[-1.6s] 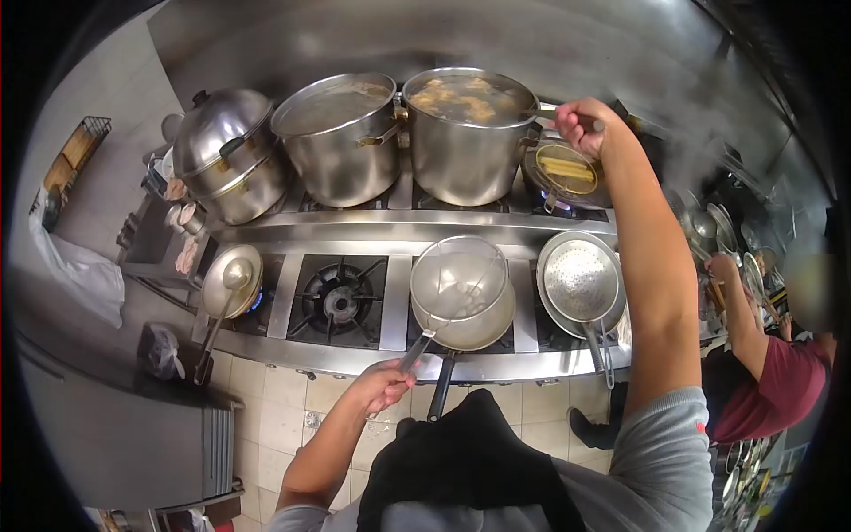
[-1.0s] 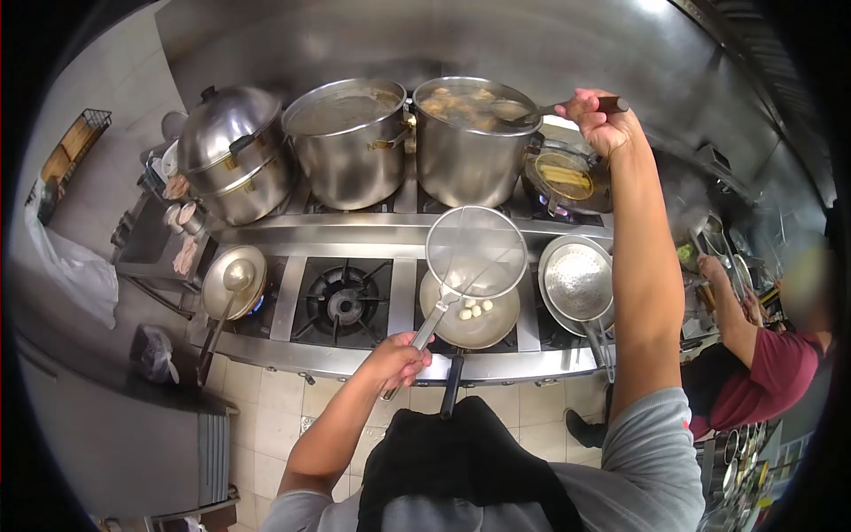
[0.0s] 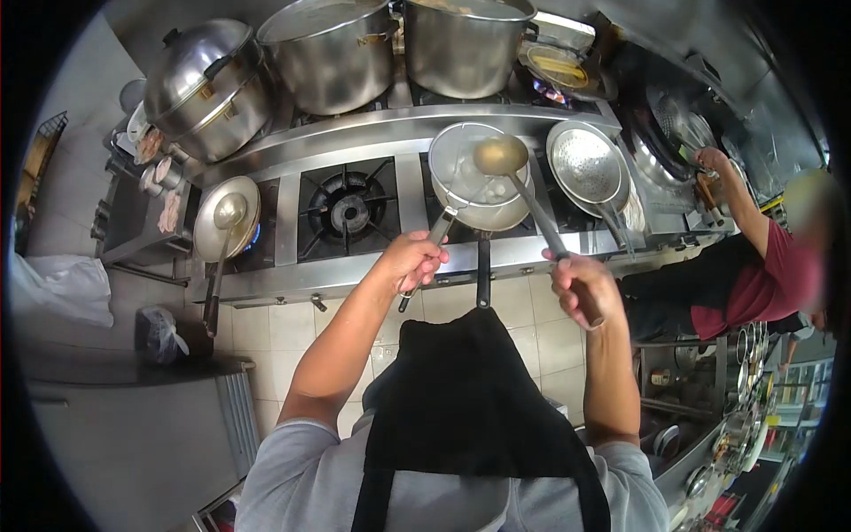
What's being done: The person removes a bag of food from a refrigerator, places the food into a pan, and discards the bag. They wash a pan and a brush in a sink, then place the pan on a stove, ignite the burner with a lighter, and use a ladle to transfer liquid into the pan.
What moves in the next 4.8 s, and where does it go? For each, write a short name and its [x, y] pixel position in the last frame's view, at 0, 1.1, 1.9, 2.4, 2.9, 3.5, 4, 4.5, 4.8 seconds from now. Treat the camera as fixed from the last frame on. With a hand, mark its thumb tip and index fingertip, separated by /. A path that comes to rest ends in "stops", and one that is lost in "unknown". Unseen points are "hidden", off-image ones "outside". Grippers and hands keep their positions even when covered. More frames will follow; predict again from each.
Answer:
round mesh strainer: [472, 173] [498, 163] [495, 155] [493, 157] [491, 156] [485, 154] [484, 182] [497, 168] [505, 157]
long steel ladle with wooden grip: [529, 202] [567, 2] outside outside outside [557, 115] [531, 229] [559, 168] [553, 3]
left hand: [438, 248]/[443, 237] [456, 252]/[465, 237] [462, 249]/[469, 236] [459, 247]/[459, 237] [454, 242]/[459, 231] [447, 239]/[453, 228] [450, 261]/[456, 251] [451, 256]/[458, 244] [465, 252]/[473, 237]
right hand: [567, 261]/[550, 254] [600, 80]/[584, 65] outside outside outside [634, 149]/[593, 137] [531, 315]/[531, 291] [603, 291]/[583, 258] [583, 63]/[575, 63]

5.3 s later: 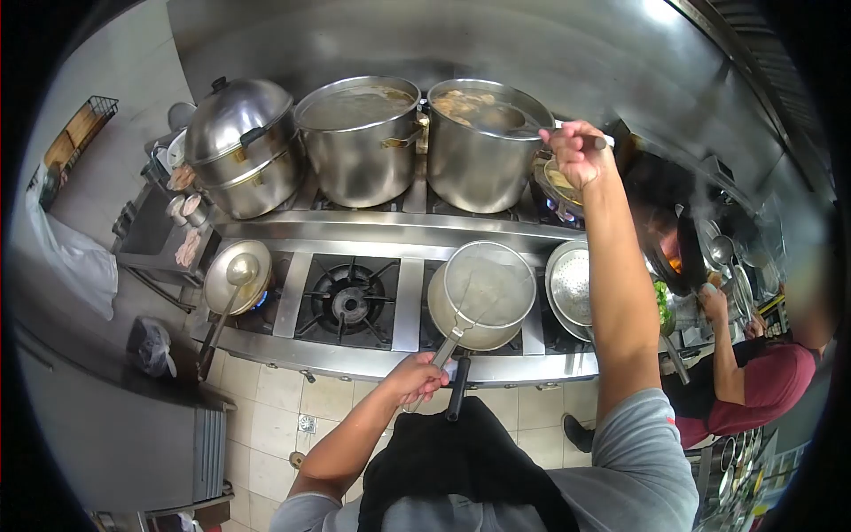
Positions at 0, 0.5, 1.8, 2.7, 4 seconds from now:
round mesh strainer: [488, 287] [483, 289] [471, 312] [494, 289] [485, 287]
long steel ladle with wooden grip: [532, 130] [547, 123] [504, 359] [542, 139] [560, 229]
right hand: [567, 121]/[550, 123] [600, 103]/[566, 106] [500, 459]/[511, 439] [549, 156]/[551, 164] [637, 253]/[591, 244]

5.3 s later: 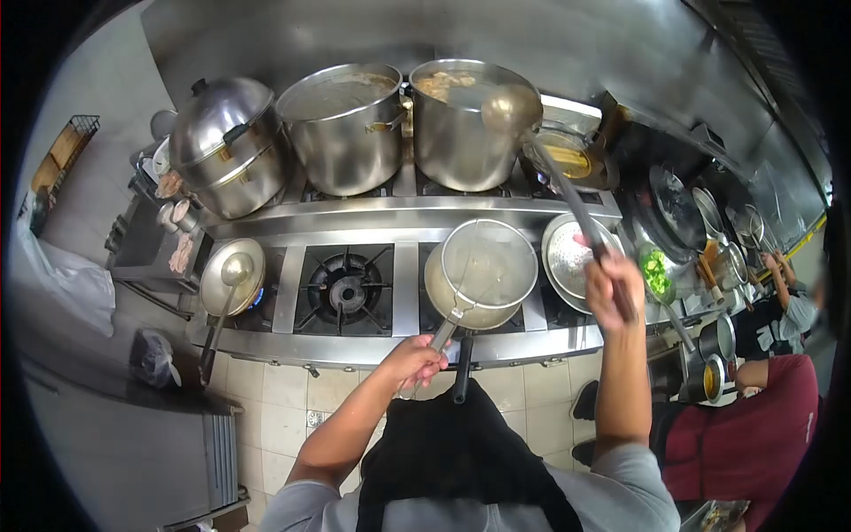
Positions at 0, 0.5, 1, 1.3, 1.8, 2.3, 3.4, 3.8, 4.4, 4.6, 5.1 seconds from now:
round mesh strainer: [488, 267] [493, 262] [485, 259] [484, 256] [475, 264] [471, 291] [483, 263] [479, 260] [453, 256] [454, 256] [455, 289]
long steel ladle with wooden grip: [558, 178] [523, 111] [527, 96] [553, 99] [536, 270] [504, 344] [535, 116] [532, 104] [535, 122] [535, 189] [502, 327]
left hand: [438, 356]/[450, 341] [453, 356]/[461, 343] [445, 348]/[453, 335] [443, 341]/[450, 327] [434, 337]/[440, 328] [430, 356]/[436, 347] [440, 354]/[448, 339] [441, 349]/[445, 338] [437, 338]/[438, 329] [429, 339]/[433, 325] [424, 354]/[428, 345]
right hand: [610, 257]/[581, 235] [536, 126]/[539, 137] [581, 75]/[550, 82] [614, 85]/[576, 88] [593, 293]/[557, 286] [489, 428]/[495, 409] [540, 141]/[540, 148] [571, 83]/[551, 92] [619, 116]/[571, 111] [621, 217]/[572, 205] [502, 403]/[500, 385]

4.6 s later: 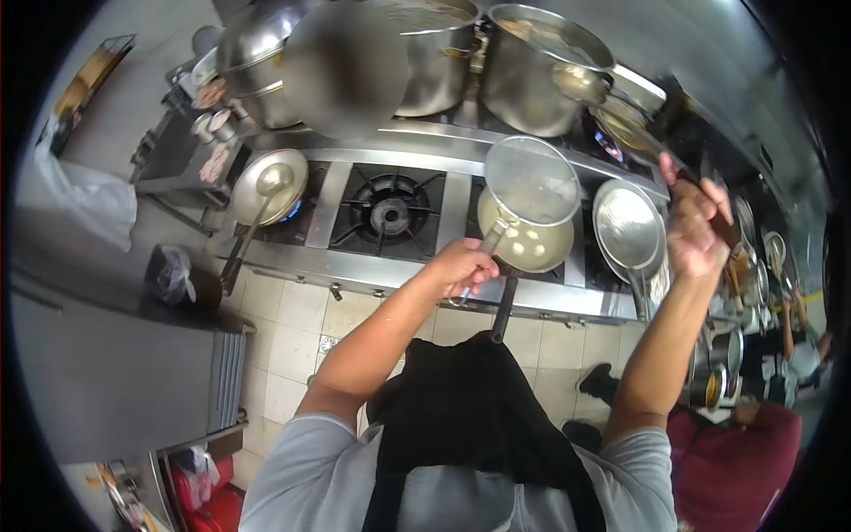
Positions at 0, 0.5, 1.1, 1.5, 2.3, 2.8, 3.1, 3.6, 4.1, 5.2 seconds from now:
round mesh strainer: [531, 184] [523, 217] [536, 203] [542, 193] [539, 189] [539, 199] [315, 114] [131, 246] [156, 276] [121, 214]
long steel ladle with wooden grip: [636, 130] [565, 266] [594, 199] [587, 34] hidden hidden hidden hidden hidden hidden
left hand: [492, 264]/[496, 252] [480, 280]/[485, 273] [488, 276]/[498, 265] [510, 275]/[514, 266] [546, 284]/[548, 274] [530, 317]/[525, 309] [245, 339]/[257, 328] [62, 346]/[57, 346] [72, 338]/[69, 330] [119, 230]/[118, 221]
right hand: [708, 178]/[667, 155] [553, 345]/[551, 326] [587, 319]/[585, 313] [591, 51]/[595, 57] [560, 308]/[543, 322] [550, 321]/[537, 321] [320, 317]/[308, 304] [144, 287]/[146, 288] [157, 292]/[160, 289] [97, 227]/[97, 229]

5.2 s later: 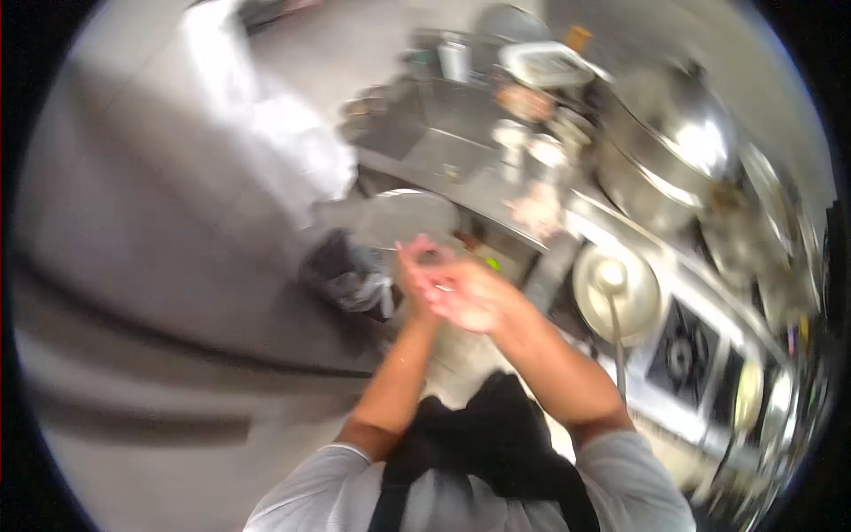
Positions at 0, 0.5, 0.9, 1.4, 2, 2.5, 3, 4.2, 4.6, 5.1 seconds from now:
round mesh strainer: [408, 221] [389, 171] [378, 142] [287, 133] [272, 120] [298, 102] stops
steel wok ladle with dark handle: [616, 326] [616, 326] hidden hidden hidden hidden [617, 332] [625, 340] [642, 364] [682, 376]
shallow metal pan with black handle: [617, 294] [617, 294] [617, 294] [617, 294] [617, 294] [617, 294] [617, 294] [624, 278] [655, 312] [705, 354]
white cloth: [279, 140] [279, 140] [279, 140] [173, 170] [165, 149] [204, 152] [269, 160] stops
left hand: [433, 270]/[415, 239] [453, 122]/[435, 121] [296, 56]/[295, 61] [157, 87]/[151, 101] [155, 59]/[136, 82] [227, 90]/[226, 94] [528, 297]/[535, 303] [606, 369]/[598, 377] [610, 397]/[601, 400] [669, 436]/[664, 436]
right hand: [426, 265]/[415, 264] [429, 174]/[432, 151] [328, 98]/[330, 108] [238, 97]/[243, 99] [226, 77]/[227, 79] [272, 128]/[274, 123] [627, 395]/[630, 418] [605, 410]/[612, 405] [629, 420]/[622, 422] [620, 515]/[616, 511]

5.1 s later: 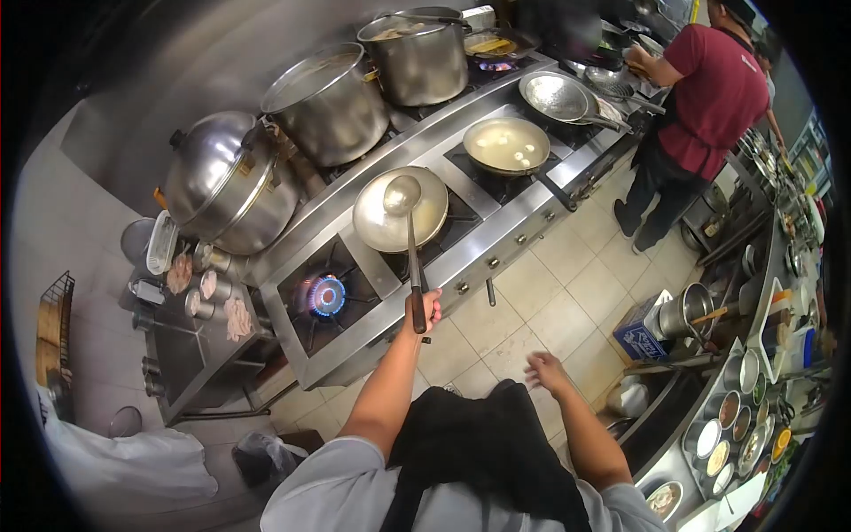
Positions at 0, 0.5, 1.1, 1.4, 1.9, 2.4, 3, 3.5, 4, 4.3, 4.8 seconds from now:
steel wok ladle with dark handle: [411, 242] [423, 228] [422, 220] [422, 220] [422, 220] [422, 220] [422, 220] [422, 220] [422, 220] hidden hidden
shallow metal pan with black handle: [400, 210] [402, 201] [403, 189] [403, 189] [403, 189] [403, 189] [403, 189] [403, 189] [403, 189] [403, 189] hidden
left hand: [440, 287]/[435, 294] [455, 276]/[460, 277] [470, 328]/[468, 323] [471, 367]/[473, 366] [516, 442]/[520, 443] [503, 443]/[503, 446] [432, 416]/[431, 412] [438, 396]/[435, 396] [526, 329]/[525, 332] [574, 313]/[572, 323] [611, 301]/[602, 315]
right hand: [529, 354]/[530, 352] [540, 449]/[541, 460] [499, 459]/[499, 465] [492, 464]/[491, 467] [523, 452]/[521, 445] [513, 458]/[509, 451] [480, 494]/[476, 489] [583, 461]/[584, 457] [656, 424]/[650, 417] [730, 432]/[724, 425] [807, 369]/[806, 371]

